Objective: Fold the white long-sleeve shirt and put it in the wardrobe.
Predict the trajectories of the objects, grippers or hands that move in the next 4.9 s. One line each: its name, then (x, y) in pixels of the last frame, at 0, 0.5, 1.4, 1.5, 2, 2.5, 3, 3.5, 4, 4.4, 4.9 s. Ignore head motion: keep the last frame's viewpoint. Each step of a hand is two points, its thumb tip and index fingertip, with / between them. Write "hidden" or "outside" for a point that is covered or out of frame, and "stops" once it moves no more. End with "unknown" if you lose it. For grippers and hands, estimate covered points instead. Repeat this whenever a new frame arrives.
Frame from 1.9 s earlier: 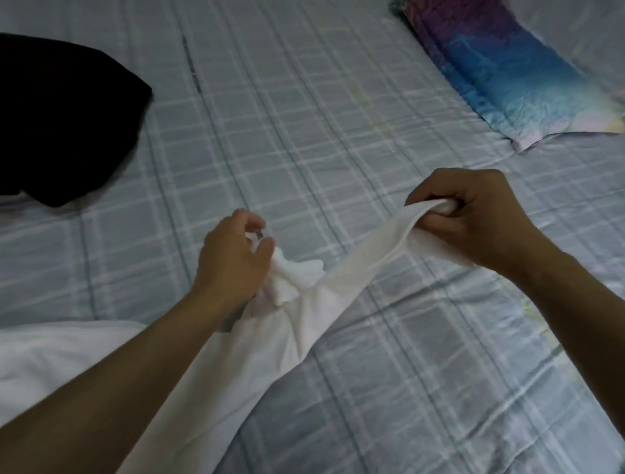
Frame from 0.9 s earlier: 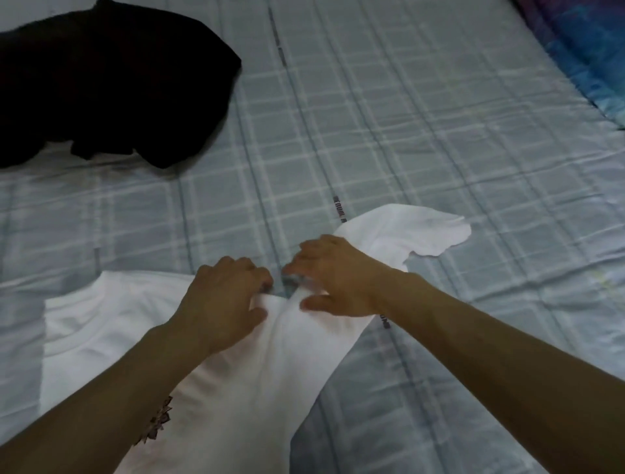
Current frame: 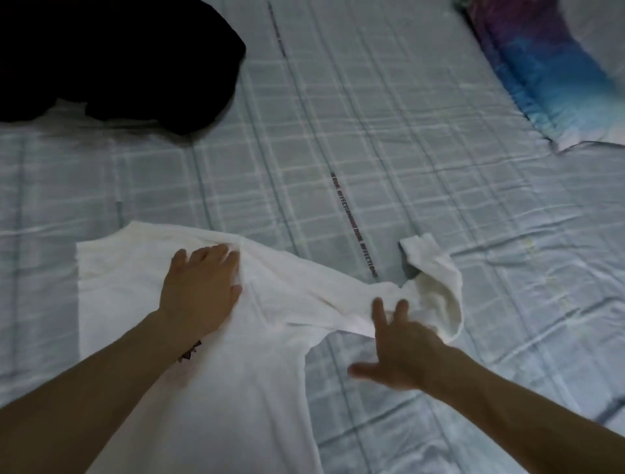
white long-sleeve shirt: (220, 396) (214, 399) outside outside outside outside outside outside outside outside outside
left hand: (240, 281)/(234, 250) (236, 284)/(231, 259) (182, 418)/(194, 400) (159, 444)/(165, 417) outside outside outside outside outside outside outside
right hand: (349, 370)/(379, 297) (368, 326)/(370, 288) outside outside/(249, 463) outside outside outside outside outside outside outside

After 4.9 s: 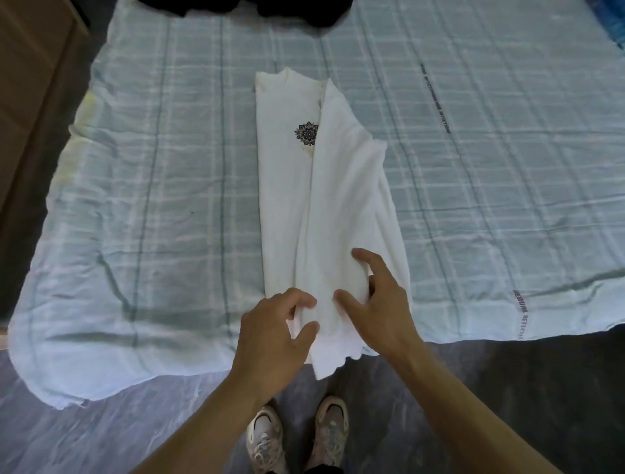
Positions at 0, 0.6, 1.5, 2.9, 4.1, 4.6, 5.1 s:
white long-sleeve shirt: (327, 220) (329, 215) (336, 206) (315, 127) (303, 128) (310, 125) (313, 128)
left hand: (319, 318)/(317, 299) (270, 377)/(311, 324) (291, 329)/(323, 284) (285, 79)/(275, 74) (293, 108)/(290, 84) (300, 136)/(297, 113) (293, 198)/(296, 155)
right hand: (337, 288)/(356, 249) (365, 378)/(346, 309) (388, 310)/(370, 285) (321, 78)/(321, 70) (306, 105)/(308, 83) (323, 131)/(320, 107) (364, 186)/(340, 137)

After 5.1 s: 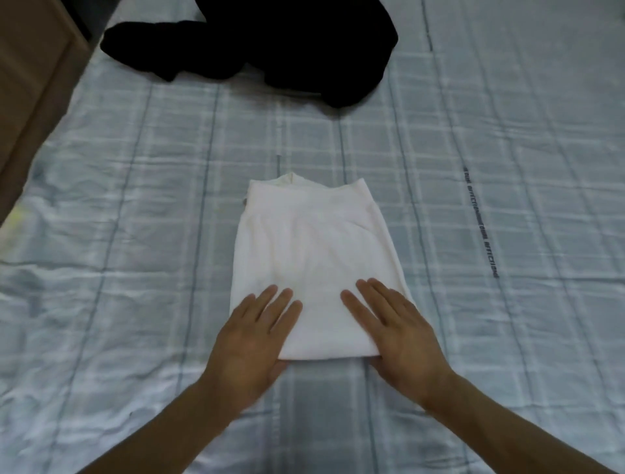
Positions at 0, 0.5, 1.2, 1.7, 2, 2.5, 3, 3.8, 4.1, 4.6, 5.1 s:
white long-sleeve shirt: (317, 272) (316, 346) (318, 300) (317, 290) (313, 294) (323, 275) hidden hidden hidden hidden hidden
left hand: (279, 380)/(290, 313) (267, 433)/(287, 407) (305, 318)/(300, 269) (307, 299)/(301, 250) (299, 352)/(304, 277) (228, 340)/(282, 257) unknown
right hand: (379, 368)/(352, 296) (378, 428)/(341, 378) (328, 299)/(338, 254) (329, 280)/(331, 238) (325, 349)/(330, 280) (358, 302)/(328, 237) unknown

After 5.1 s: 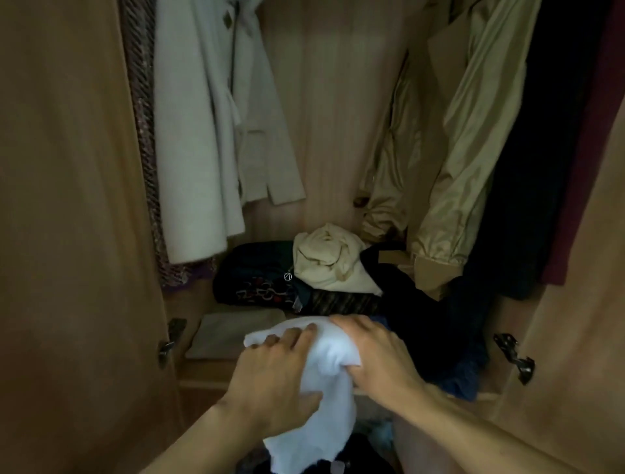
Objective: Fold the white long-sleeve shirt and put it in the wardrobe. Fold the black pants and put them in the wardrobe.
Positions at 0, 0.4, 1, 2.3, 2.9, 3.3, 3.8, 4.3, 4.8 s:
white long-sleeve shirt: (317, 376) (311, 296) (318, 197) (318, 245) (319, 243) (319, 241) (319, 241) (319, 241) hidden
left hand: (314, 396)/(310, 329) (273, 321)/(288, 284) (297, 206)/(306, 191) (314, 256)/(309, 235) (311, 264)/(305, 237) (307, 265)/(305, 241) (309, 271)/(304, 249) (359, 362)/(363, 337) outside
right hand: (343, 360)/(328, 316) (338, 294)/(322, 258) (335, 199)/(332, 180) (314, 252)/(319, 239) (319, 258)/(325, 235) (324, 261)/(328, 234) (333, 265)/(336, 248) (402, 384)/(403, 350) outside

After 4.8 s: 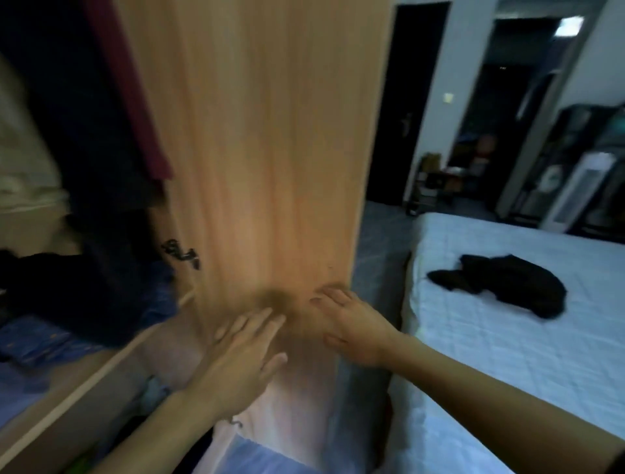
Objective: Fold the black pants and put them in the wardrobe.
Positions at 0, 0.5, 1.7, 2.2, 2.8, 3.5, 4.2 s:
black pants: (510, 281) (510, 281) (510, 281) (510, 281) (510, 281) (544, 283) (600, 344)
left hand: (286, 350)/(284, 311) (533, 383)/(521, 350) (537, 276)/(528, 264) (525, 281)/(522, 275) (515, 286)/(521, 275) (569, 278)/(579, 266) outside
right hand: (324, 333)/(311, 295) (594, 367)/(583, 330) (603, 295)/(602, 276) (543, 287)/(539, 278) (526, 294)/(522, 284) (595, 288)/(600, 282) outside

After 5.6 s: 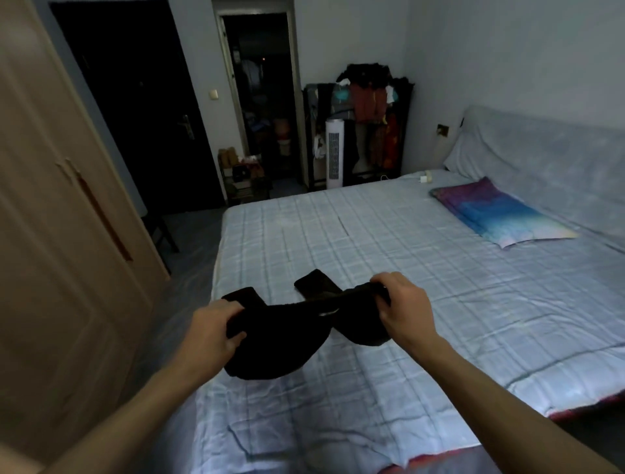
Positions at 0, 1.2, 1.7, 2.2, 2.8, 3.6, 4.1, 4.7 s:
black pants: (298, 327) (259, 257) (293, 224) (318, 202) (303, 225) (307, 283) (308, 287) (306, 279)
left hand: (240, 340)/(246, 322) (27, 62)/(19, 27) (116, 22)/outside (244, 136)/(245, 121) (264, 198)/(264, 193) (290, 271)/(285, 266) (291, 272)/(285, 266) (340, 263)/(339, 258)
right hand: (379, 296)/(372, 285) (455, 70)/outside (462, 7)/outside (366, 122)/(368, 107) (330, 187)/(332, 180) (316, 272)/(319, 263) (317, 274)/(320, 262) (338, 271)/(342, 262)

